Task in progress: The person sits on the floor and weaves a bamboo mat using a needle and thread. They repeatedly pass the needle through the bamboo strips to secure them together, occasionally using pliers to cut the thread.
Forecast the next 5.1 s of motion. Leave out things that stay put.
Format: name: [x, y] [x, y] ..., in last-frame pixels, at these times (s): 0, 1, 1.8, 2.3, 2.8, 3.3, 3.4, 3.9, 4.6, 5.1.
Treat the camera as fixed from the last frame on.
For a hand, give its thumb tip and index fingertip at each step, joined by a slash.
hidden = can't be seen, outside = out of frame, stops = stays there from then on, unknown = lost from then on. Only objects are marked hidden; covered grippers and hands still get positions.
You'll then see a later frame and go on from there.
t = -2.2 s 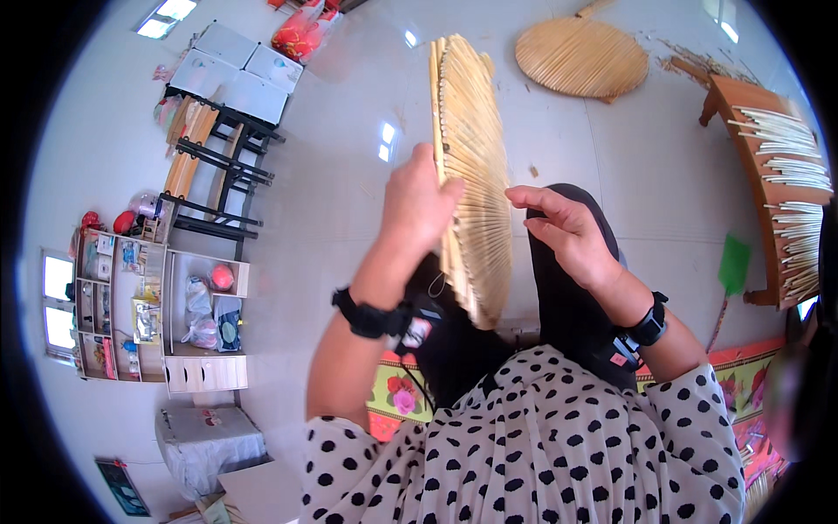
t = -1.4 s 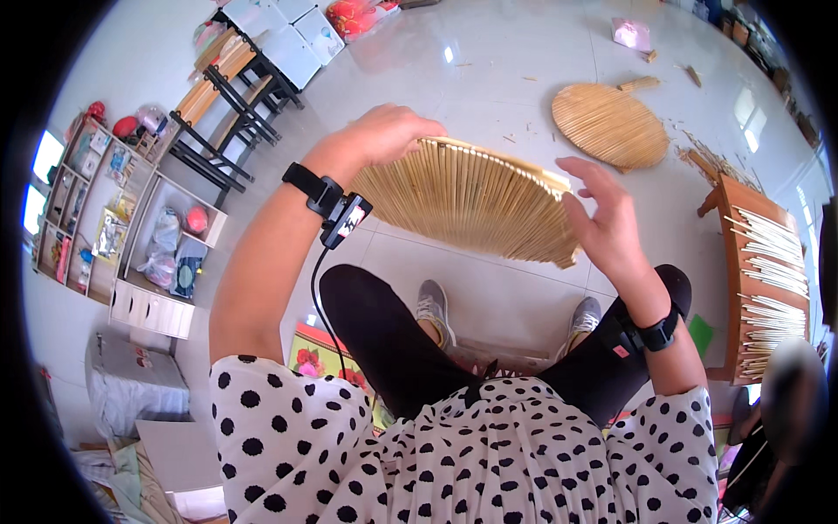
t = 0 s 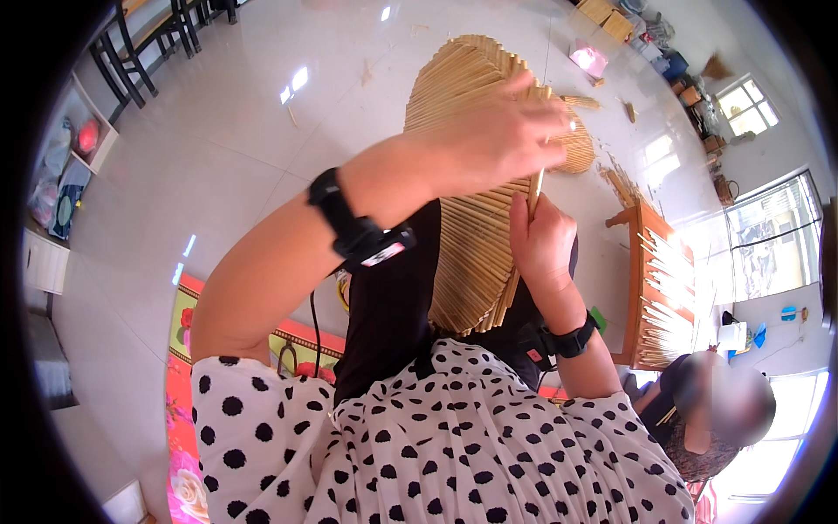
woven bamboo mat: [474, 196] [524, 194] [529, 184] [527, 180] [527, 174] [521, 180] [517, 178] [520, 179] [520, 180] [521, 170]
dark metal pliers: hidden [288, 356] [519, 230] [543, 228] [548, 229] [472, 231] [477, 260] [282, 346] hidden hidden
white thread: hidden hidden hidden hidden hidden [537, 194] [543, 213] [543, 213] [541, 218] [553, 211]
left hand: [526, 148]/[544, 148] [300, 371]/[292, 363] [513, 261]/[506, 258] [539, 261]/[532, 255] [544, 266]/[541, 255] [480, 271]/[468, 273] [465, 292]/[453, 288] [289, 352]/[283, 356] [503, 224]/[501, 201] [547, 210]/[543, 212]
right hand: [514, 195]/[527, 215] [597, 219]/[595, 242] [581, 201]/[585, 225] [577, 190]/[581, 215] [573, 191]/[577, 214] [573, 181]/[577, 209] [571, 181]/[575, 207] [574, 200]/[580, 222] [572, 203]/[574, 218] [567, 204]/[570, 218]

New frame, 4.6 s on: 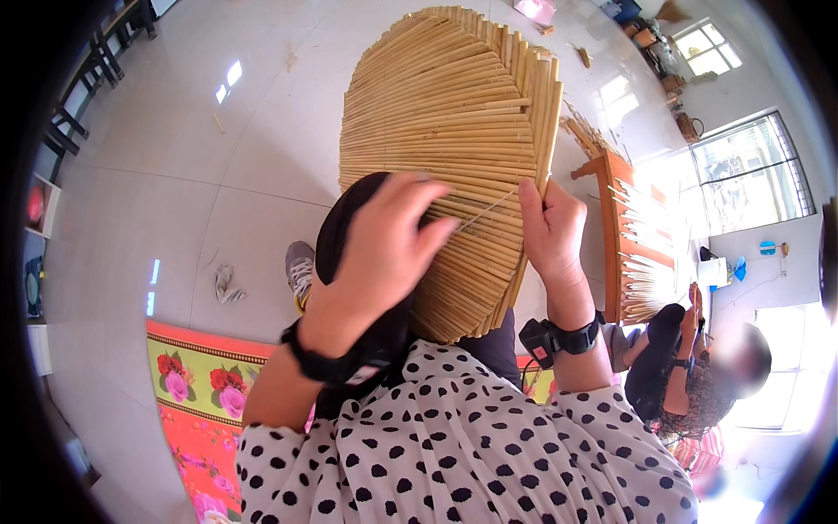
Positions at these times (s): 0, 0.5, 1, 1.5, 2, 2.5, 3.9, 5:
woven bamboo mat: [454, 160] [454, 149] [459, 144] [468, 148] [464, 166] [470, 142] [461, 149] [459, 146]
white thread: [482, 212] [496, 202] [509, 192] [497, 185] [490, 209] [506, 252] [417, 295] [361, 206]
left hand: [439, 220]/[432, 193] [491, 194]/[486, 196] [500, 197]/[501, 209] [466, 173]/[463, 175] [471, 223]/[474, 219] [520, 228]/[535, 224] [487, 196]/[482, 201] [487, 195]/[488, 170]
right hand: [521, 180]/[526, 195] [514, 182]/[521, 197] [509, 184]/[513, 198] [506, 186]/[514, 203] [509, 198]/[520, 211] [509, 201]/[528, 217] [518, 183]/[532, 211] [517, 179]/[532, 208]

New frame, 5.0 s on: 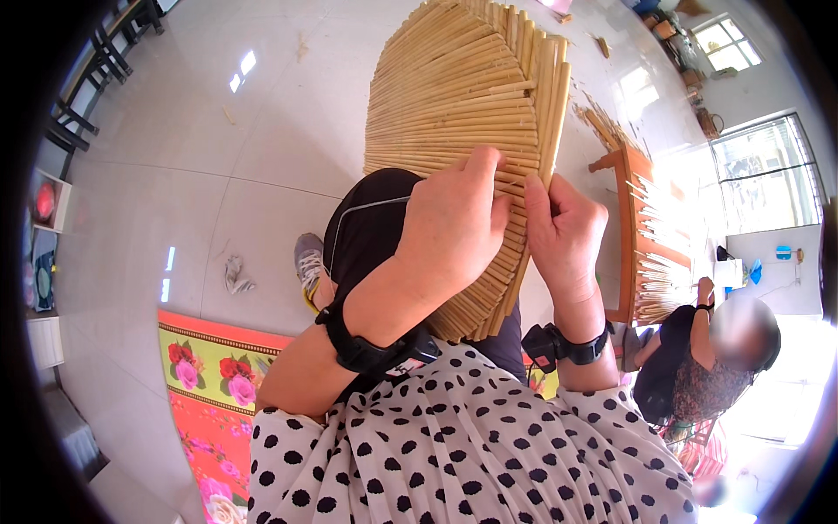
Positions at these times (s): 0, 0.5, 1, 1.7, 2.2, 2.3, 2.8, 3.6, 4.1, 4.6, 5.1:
woven bamboo mat: [466, 141] [473, 139] [469, 139] [472, 136] [472, 135] [473, 137] [469, 139] [466, 167] [474, 175] [477, 177] [478, 181]
sewing needle: hidden hidden hidden hidden hidden [531, 184] hidden hidden [377, 288] [391, 277] [407, 290]
white thread: [360, 207] [367, 225] [367, 219] [364, 221] [387, 219] [390, 219] [353, 241] [422, 220] stops
left hand: [495, 195]/[496, 168] [505, 186]/[495, 188] [505, 184]/[491, 189] [500, 176]/[492, 188] [533, 193]/[524, 198] [536, 205]/[526, 204] [495, 199]/[490, 189] [340, 286]/[336, 283] [339, 267]/[341, 272] [363, 270]/[360, 265] [386, 289]/[384, 283]
right hand: [527, 178]/[543, 209] [528, 184]/[542, 214] [522, 194]/[539, 215] [524, 188]/[538, 208] [517, 188]/[539, 218] [517, 187]/[540, 217] [520, 181]/[543, 208] [546, 166]/[546, 165] [539, 170]/[542, 186] stops

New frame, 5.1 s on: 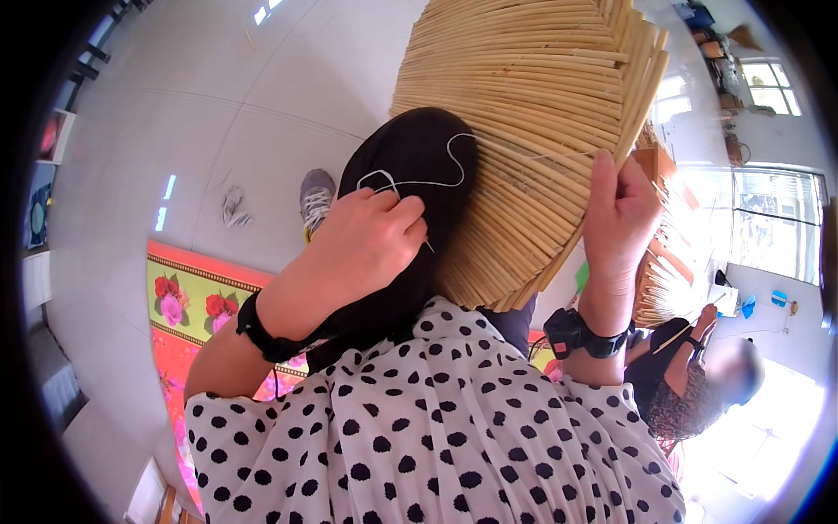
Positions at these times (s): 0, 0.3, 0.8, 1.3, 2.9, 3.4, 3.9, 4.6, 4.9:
woven bamboo mat: [530, 141] [532, 139] [529, 126] [527, 100] [546, 122] [567, 108] [557, 114] [533, 111] [534, 112]
sewing needle: [428, 245] [427, 245] [424, 246] [577, 155] hidden hidden hidden [557, 159] [558, 160]
white thread: [458, 173] [460, 171] [458, 170] [416, 186] [456, 139] hidden hidden [580, 153] [579, 154]
left hand: [404, 240]/[404, 233] [411, 234]/[418, 226] [399, 233]/[402, 228] [550, 157]/[547, 148] [128, 194]/[141, 162] unknown
right hand: [598, 150]/[595, 165] [599, 153]/[595, 160] [598, 158]/[595, 170] [599, 159]/[593, 160] [575, 161]/[588, 193] [560, 151]/[580, 187] [564, 165]/[581, 193] [584, 165]/[588, 186] [586, 166]/[589, 184]

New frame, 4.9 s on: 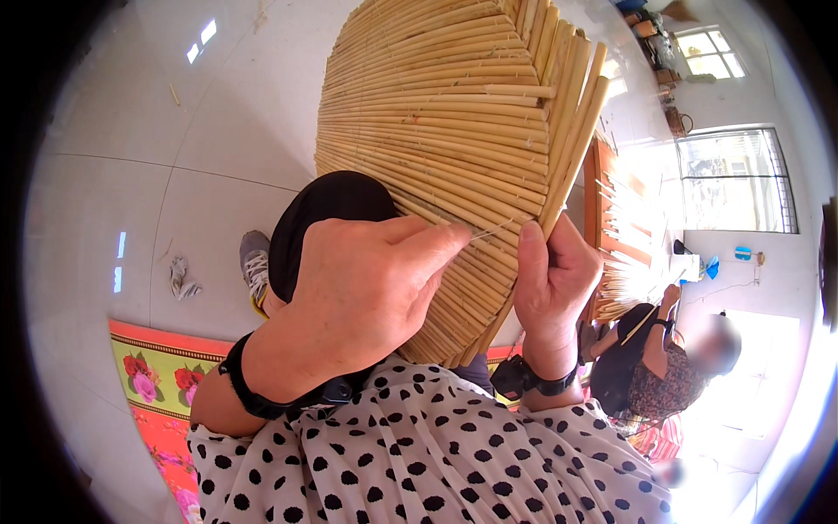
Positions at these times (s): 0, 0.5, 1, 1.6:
sewing needle: [488, 232] [489, 230] [495, 226] [412, 240]
white thread: [513, 220] [515, 220] [513, 221] [394, 328]
left hand: [442, 250]/[462, 233] [437, 248]/[461, 230] [434, 239]/[459, 230] [366, 259]/[397, 239]
right hand: [523, 221]/[529, 238] [521, 221]/[529, 240] [511, 220]/[526, 244] [445, 255]/[469, 253]

